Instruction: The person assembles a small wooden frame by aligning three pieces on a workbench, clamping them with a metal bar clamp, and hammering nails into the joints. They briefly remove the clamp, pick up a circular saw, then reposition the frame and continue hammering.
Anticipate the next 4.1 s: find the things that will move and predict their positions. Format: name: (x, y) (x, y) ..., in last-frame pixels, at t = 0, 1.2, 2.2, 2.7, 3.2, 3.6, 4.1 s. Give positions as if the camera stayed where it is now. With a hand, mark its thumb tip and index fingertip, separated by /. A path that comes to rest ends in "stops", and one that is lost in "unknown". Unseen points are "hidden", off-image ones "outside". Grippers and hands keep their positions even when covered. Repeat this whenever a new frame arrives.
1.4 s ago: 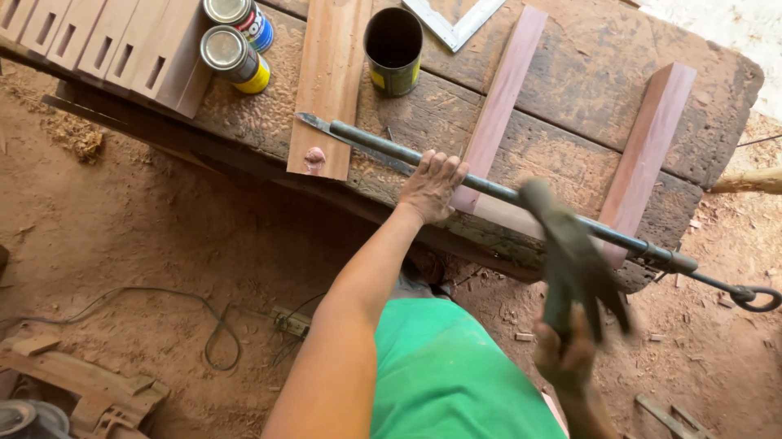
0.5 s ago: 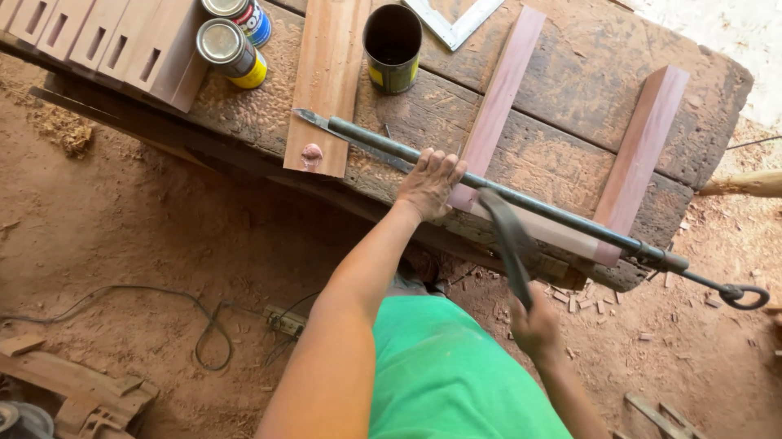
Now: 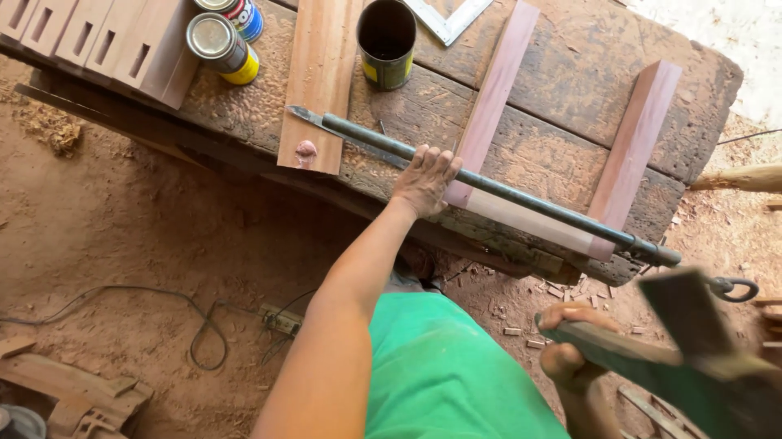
claw hammer: (660, 360) (532, 257) (491, 243) (519, 306) (581, 290) (559, 266) (528, 294)
left hand: (443, 196)/(452, 157) (442, 191)/(450, 159) (440, 200)/(453, 155) (450, 205)/(458, 156) (487, 211)/(505, 173) (491, 209)/(493, 183) (489, 220)/(513, 171)
right hand: (569, 350)/(573, 318) (517, 310)/(518, 306) (485, 285)/(493, 298) (514, 350)/(511, 355) (552, 337)/(545, 340) (539, 311)/(531, 318) (514, 340)/(509, 344)

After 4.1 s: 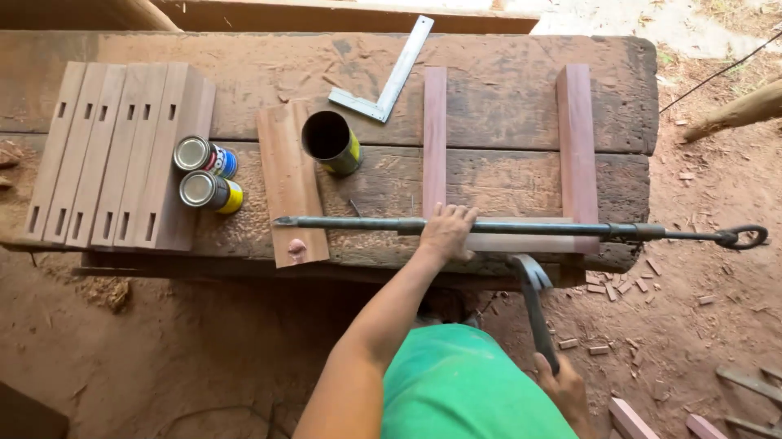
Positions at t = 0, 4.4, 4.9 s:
left hand: (471, 254)/(474, 205) (342, 137)/(340, 143) (333, 142)/(330, 146)
right hand: (538, 361)/(538, 367) (533, 348)/(527, 366) (531, 343)/(525, 362)

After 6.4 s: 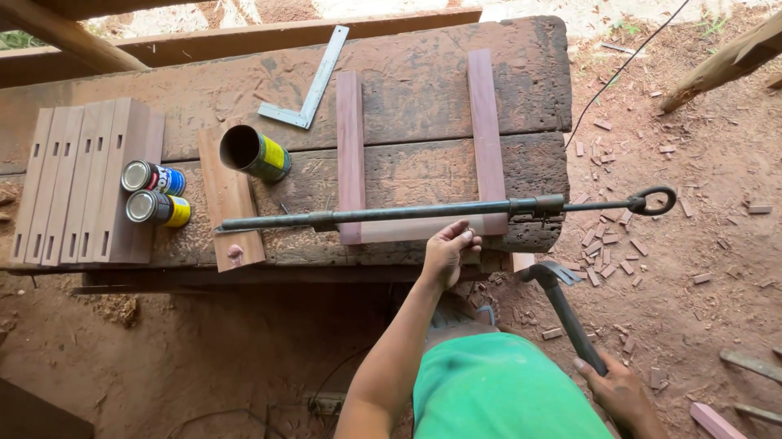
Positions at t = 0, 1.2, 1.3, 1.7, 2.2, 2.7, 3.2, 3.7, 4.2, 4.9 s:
claw hammer: (567, 317) (581, 325) (581, 321) (572, 306) (533, 264) (631, 265) (555, 259) (530, 263) (576, 281) (527, 263)
small metal nail: (470, 230) (485, 220) (485, 219) (487, 220) (489, 223) hidden hidden hidden hidden hidden
left hand: (469, 234)/(469, 222) (487, 221)/(485, 216) (487, 220)/(485, 216) (487, 222)/(485, 218) (488, 226)/(488, 221) (477, 232)/(455, 200) (442, 228)/(448, 200) (446, 240)/(450, 202) (437, 227)/(447, 202) (442, 236)/(448, 204)
right hand: (579, 362)/(586, 351) (588, 367)/(591, 362) (587, 365)/(591, 358) (580, 350)/(581, 348) (550, 320)/(555, 314) (589, 330)/(599, 322) (561, 313)/(570, 305) (534, 313)/(552, 316) (557, 315)/(566, 281) (528, 310)/(544, 313)

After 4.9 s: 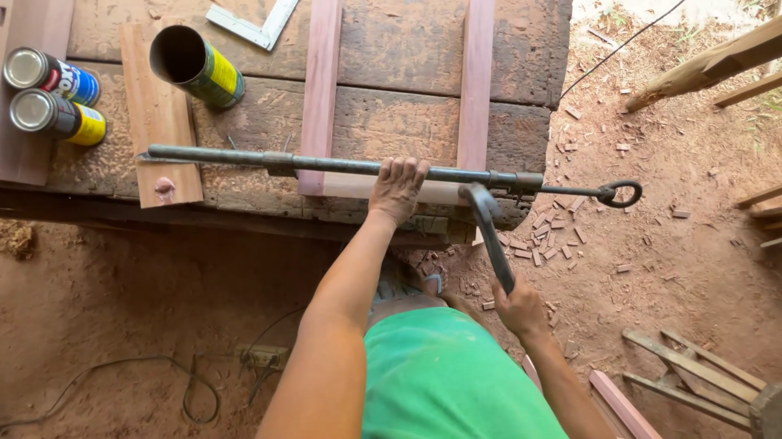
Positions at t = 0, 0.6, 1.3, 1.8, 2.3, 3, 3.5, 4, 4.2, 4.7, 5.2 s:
claw hammer: (491, 238) (492, 238) (498, 236) (543, 258) (558, 260) (521, 237) (500, 251) (398, 58) (385, 64) (399, 70) (399, 70)
left hand: (409, 199)/(421, 164) (408, 186)/(420, 160) (409, 196)/(423, 162) (422, 203)/(423, 163) (408, 186)/(421, 159) (411, 183)/(422, 157) (423, 208)/(421, 160) (272, 223)/(260, 204) (268, 215)/(257, 194) (375, 193)/(375, 156) (395, 185)/(388, 175)
right hand: (486, 284)/(500, 288) (494, 280)/(500, 292) (483, 278)/(498, 292) (505, 287)/(516, 288) (529, 296)/(531, 297) (503, 288)/(508, 292) (502, 303)/(502, 324) (397, 126)/(411, 85) (397, 145)/(404, 131) (517, 228)/(513, 225) (622, 169)/(611, 203)

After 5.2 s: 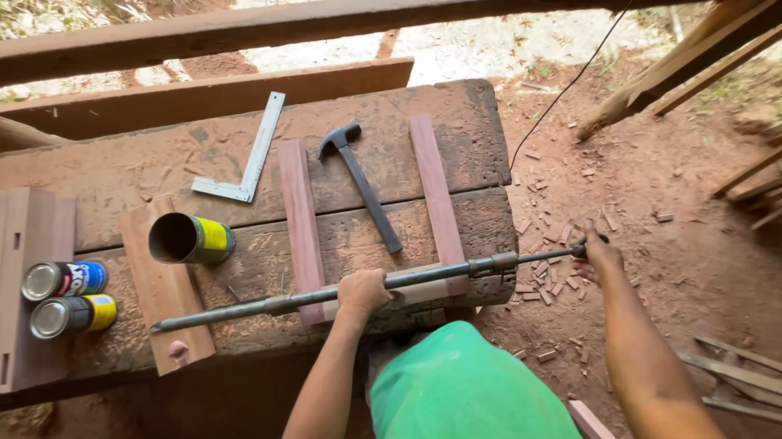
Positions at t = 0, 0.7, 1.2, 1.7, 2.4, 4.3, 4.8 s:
long metal bar clamp: (391, 280) (391, 288) (392, 287) (390, 280) (393, 288) (487, 84) (478, 100)
left hand: (389, 295)/(380, 285) (385, 293)/(383, 289) (387, 294)/(389, 290) (390, 294)/(390, 289) (402, 292)/(399, 287) unknown
right hand: (588, 222)/(590, 250) (593, 245)/(598, 247) (494, 299)/(506, 247) (512, 296)/(507, 245) (528, 300)/(526, 257) (479, 106)/(491, 109) (472, 169)/(496, 146)

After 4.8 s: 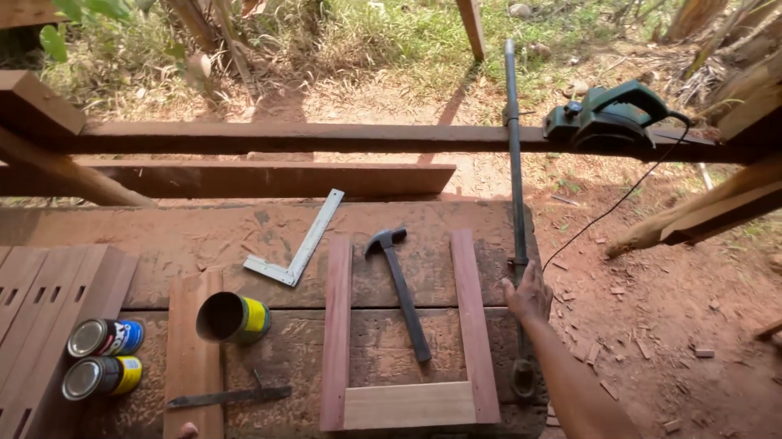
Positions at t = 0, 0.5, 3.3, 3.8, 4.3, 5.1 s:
green electric planer: (607, 119) (607, 119) (644, 102) (634, 115) (712, 401) outside
right hand: (507, 282)/(533, 263) (471, 434)/(475, 414) (655, 114)/(670, 104) (613, 140)/(618, 131) (697, 394)/(702, 401) outside

